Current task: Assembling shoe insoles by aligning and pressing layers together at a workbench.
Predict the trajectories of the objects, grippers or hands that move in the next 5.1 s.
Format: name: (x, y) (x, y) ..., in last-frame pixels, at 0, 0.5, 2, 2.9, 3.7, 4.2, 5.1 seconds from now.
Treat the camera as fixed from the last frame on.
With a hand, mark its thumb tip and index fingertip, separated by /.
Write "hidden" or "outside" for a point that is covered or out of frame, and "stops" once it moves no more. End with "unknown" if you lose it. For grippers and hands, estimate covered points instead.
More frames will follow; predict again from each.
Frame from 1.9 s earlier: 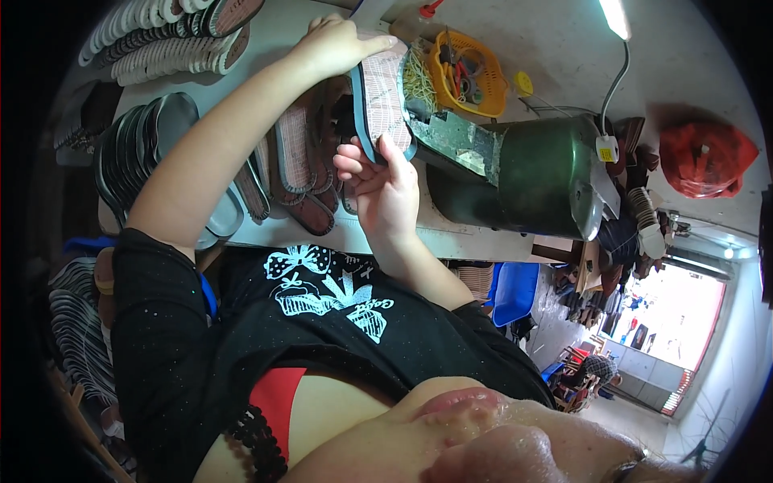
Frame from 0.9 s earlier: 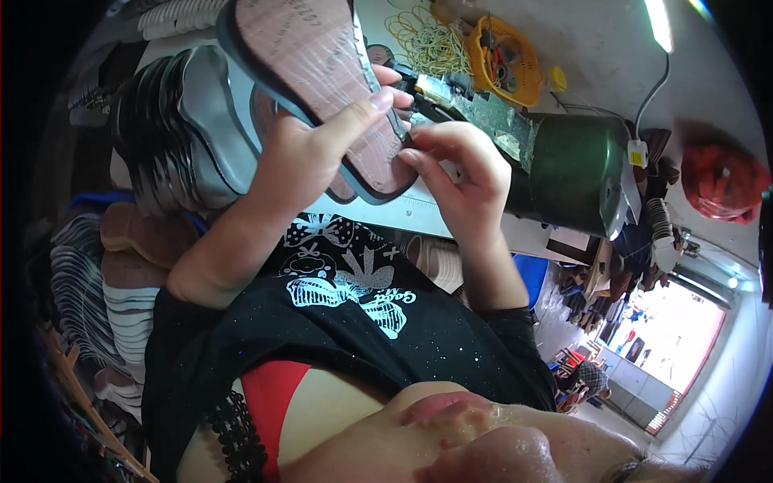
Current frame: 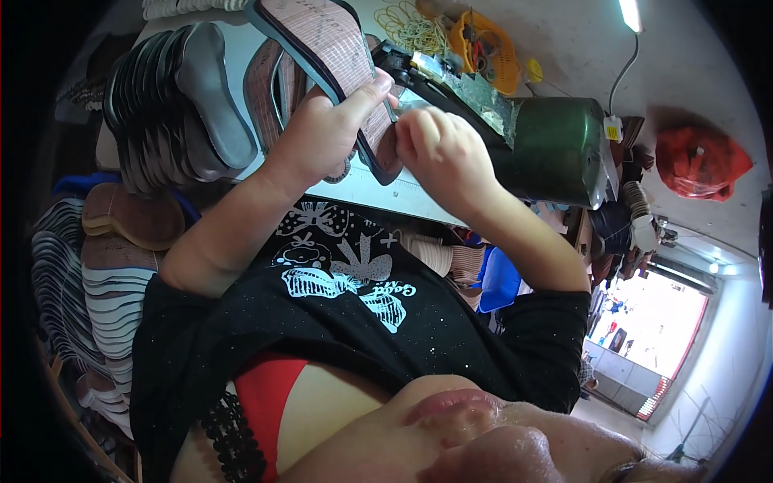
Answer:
pink fabric insole with dark edging: (336, 66) (355, 71) (414, 65) (410, 44) (369, 39) (369, 43) (394, 36)
left hand: (380, 84)/(389, 84) (399, 81)/(411, 96) (426, 40)/(417, 41) (420, 17)/outside (398, 49)/(382, 42) (389, 46)/(384, 37) (411, 49)/(413, 30)
right hand: (403, 137)/(413, 129) (417, 136)/(419, 123) (409, 113)/(376, 116) (421, 77)/(388, 71) (426, 68)/(386, 64) (425, 86)/(421, 73) (405, 72)/(367, 75)

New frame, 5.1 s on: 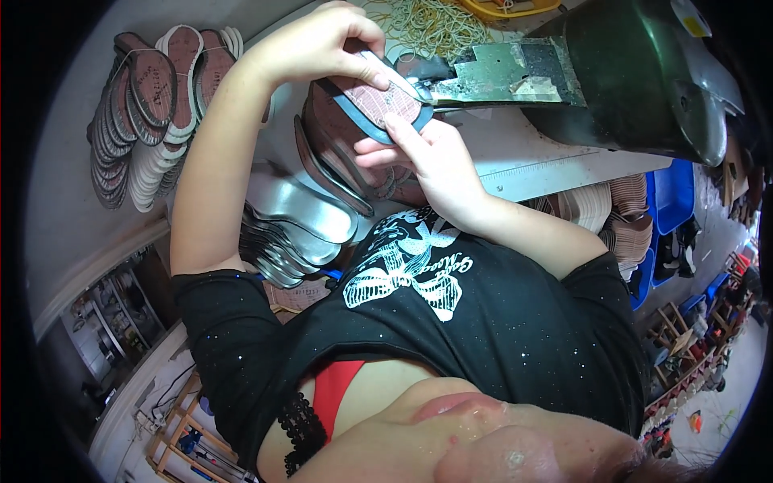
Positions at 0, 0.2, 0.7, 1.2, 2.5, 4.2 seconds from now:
pink fabric insole with dark edging: (356, 87) (364, 86) (343, 121) (355, 159) (393, 120) (373, 147)
left hand: (385, 79)/(371, 52) (390, 76)/(365, 63) (381, 91)/(351, 95) (385, 94)/(364, 113) (391, 98)/(382, 78) (390, 98)/(367, 126)
right hand: (394, 117)/(370, 141) (408, 102)/(378, 131) (415, 93)/(382, 115) (402, 91)/(383, 98) (417, 112)/(401, 123) (402, 111)/(395, 127)

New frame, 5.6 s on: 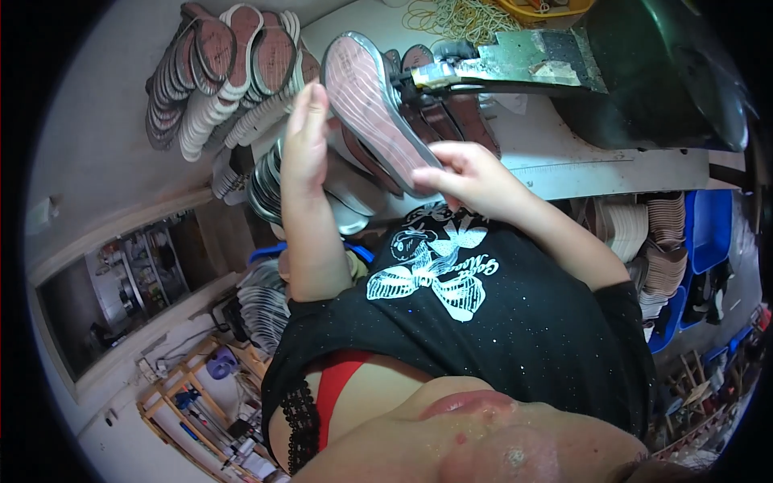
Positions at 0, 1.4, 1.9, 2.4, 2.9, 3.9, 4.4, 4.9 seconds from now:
pink fabric insole with dark edging: (377, 111) (394, 122) stops
pink fabric insole with gray edging: hidden (358, 117) (363, 126) (358, 124) (357, 134) (336, 176) (358, 159) (352, 159)
left hand: (314, 88)/(330, 81) (432, 154)/(419, 125) (386, 153)/(381, 124) (332, 155)/(335, 132) (324, 174)/(330, 124) (402, 192)/(400, 175) (419, 180)/(419, 169) (410, 171)/(396, 153)
right hand: (417, 181)/(417, 179) (454, 199)/(448, 202) (482, 195)/(475, 197) (475, 194)/(468, 197) (469, 197)/(464, 198) (447, 185)/(454, 180) (461, 172)/(470, 170) (449, 158)/(457, 163)

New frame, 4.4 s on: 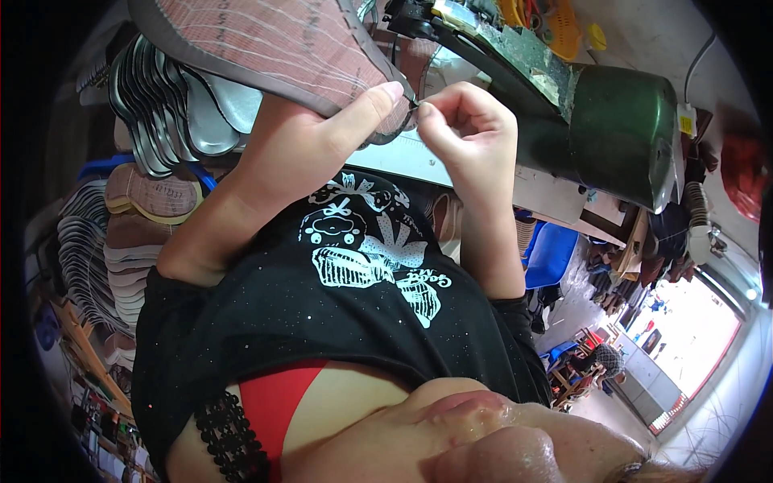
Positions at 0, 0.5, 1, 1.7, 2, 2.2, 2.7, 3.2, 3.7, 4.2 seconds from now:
pink fabric insole with gray edging: (290, 48) (279, 48) (312, 23) outside (427, 2) outside (352, 17) (348, 31) (338, 25) (338, 25)
left hand: (385, 97)/(387, 86) (374, 83)/(377, 54) (387, 65)/(391, 36) outside outside outside outside outside/(356, 12) (208, 27)/(183, 23) (196, 19)/(181, 18)
right hand: (418, 114)/(425, 117) (408, 95)/(411, 104) (432, 89)/(422, 85) (454, 28)/(415, 32) (464, 23)/(422, 28) (461, 23)/(422, 27) (447, 90)/(416, 96) (401, 80)/(379, 94) (309, 148)/(324, 148) (346, 163)/(349, 161)

